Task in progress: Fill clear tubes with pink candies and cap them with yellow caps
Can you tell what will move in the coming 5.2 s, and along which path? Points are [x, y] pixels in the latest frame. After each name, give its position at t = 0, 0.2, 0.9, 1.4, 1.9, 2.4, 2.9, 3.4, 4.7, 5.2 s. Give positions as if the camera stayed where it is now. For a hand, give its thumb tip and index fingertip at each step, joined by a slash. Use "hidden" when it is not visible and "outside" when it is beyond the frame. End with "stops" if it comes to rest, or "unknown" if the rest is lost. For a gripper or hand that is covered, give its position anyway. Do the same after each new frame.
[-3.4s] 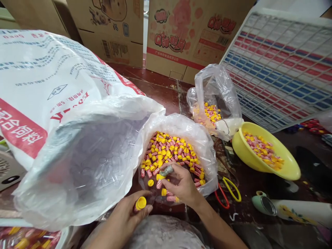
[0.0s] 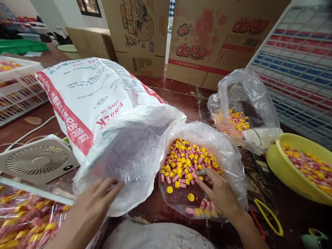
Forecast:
clear plastic tube: hidden hidden [165, 215] [118, 178] [123, 189] [150, 209] [135, 185] [129, 184] [134, 219] hidden
pink candy with yellow cap: hidden hidden [165, 198] [123, 175] [127, 184] [154, 199] [140, 182] [134, 182] [135, 207] hidden
clear tube with candy and yellow cap: hidden hidden hidden hidden hidden [165, 198] [145, 176] [141, 176] [143, 201] hidden
left hand: [115, 185]/[127, 183] [121, 175]/[129, 177] [169, 204]/[167, 203] [126, 179]/[124, 176] [137, 187]/[136, 181] [168, 206]/[166, 209] [145, 181]/[149, 179] [145, 182]/[146, 177] [156, 214]/[158, 205] [19, 238]/[19, 226]
right hand: [198, 177]/[203, 182] [191, 181]/[199, 186] [156, 227]/[160, 191] [199, 176]/[198, 173] [191, 175]/[192, 176] [159, 223]/[162, 190] [188, 182]/[192, 167] [189, 184]/[188, 183] [161, 219]/[157, 191] unknown

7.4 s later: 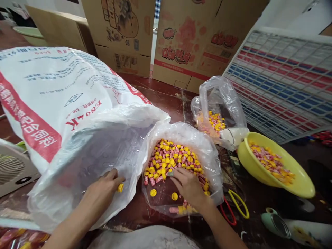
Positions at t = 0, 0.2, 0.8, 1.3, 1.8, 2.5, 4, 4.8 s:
clear plastic tube: [115, 189] [117, 188] [137, 209] [136, 208] [129, 211] [120, 215] hidden hidden
pink candy with yellow cap: [120, 187] [123, 186] [142, 203] [136, 198] [117, 174] [125, 208] hidden hidden
clear plastic tube: hidden hidden [150, 214] [146, 211] [139, 210] [131, 209] hidden hidden
pink candy with yellow cap: hidden hidden [157, 200] [146, 196] [142, 198] [136, 200] hidden hidden
left hand: [113, 182]/[124, 183] [116, 182]/[126, 181] [160, 205]/[157, 206] [157, 206]/[155, 204] [113, 175]/[111, 175] [146, 211]/[142, 211] unknown
right hand: [173, 176]/[173, 181] [166, 179]/[163, 179] [159, 201]/[161, 197] [138, 233]/[144, 189] [153, 179]/[152, 177] [159, 182]/[158, 175] [151, 183]/[147, 179] [150, 184]/[151, 181]

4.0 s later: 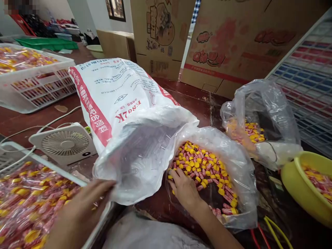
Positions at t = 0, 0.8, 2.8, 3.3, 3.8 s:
right hand: [173, 180]/[170, 176] [178, 180]/[178, 177] [262, 150]/[261, 152] [217, 178]/[216, 179] [209, 177]/[210, 177]

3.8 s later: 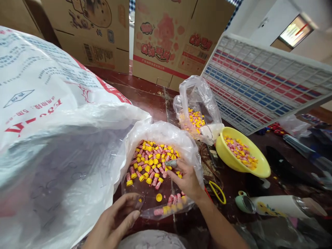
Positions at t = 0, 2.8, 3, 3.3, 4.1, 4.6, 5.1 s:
clear plastic bag of yellow-capped candies: [162, 169] [162, 169] [163, 168] [163, 163] [166, 169] [168, 171] [168, 171]
clear tube with candy and yellow cap: hidden hidden [138, 225] [143, 215] [150, 232] [148, 231] [26, 205]
right hand: [166, 172]/[166, 172] [200, 125]/[204, 118] [186, 167]/[196, 153] [190, 146]/[194, 142] [200, 158]/[204, 154] [177, 160]/[177, 163] [179, 192]/[169, 190]

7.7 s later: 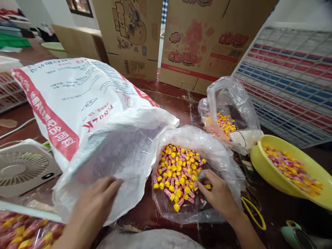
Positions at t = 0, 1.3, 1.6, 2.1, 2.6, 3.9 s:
clear tube with candy and yellow cap: hidden [156, 195] [138, 169] [123, 186] [150, 234] [112, 192]
clear plastic tube: hidden hidden hidden [133, 182] [170, 207] [109, 182]
pink candy with yellow cap: hidden hidden hidden hidden [175, 185] [112, 178]
left hand: [123, 180]/[125, 177] [166, 196]/[163, 195] [141, 168]/[140, 167] [143, 185]/[141, 178] [157, 211]/[173, 208] [126, 187]/[129, 180]
right hand: [197, 180]/[201, 183] [162, 226]/[167, 179] [201, 190]/[201, 193] [188, 189]/[189, 188] [180, 180]/[177, 177] [179, 203]/[179, 203]

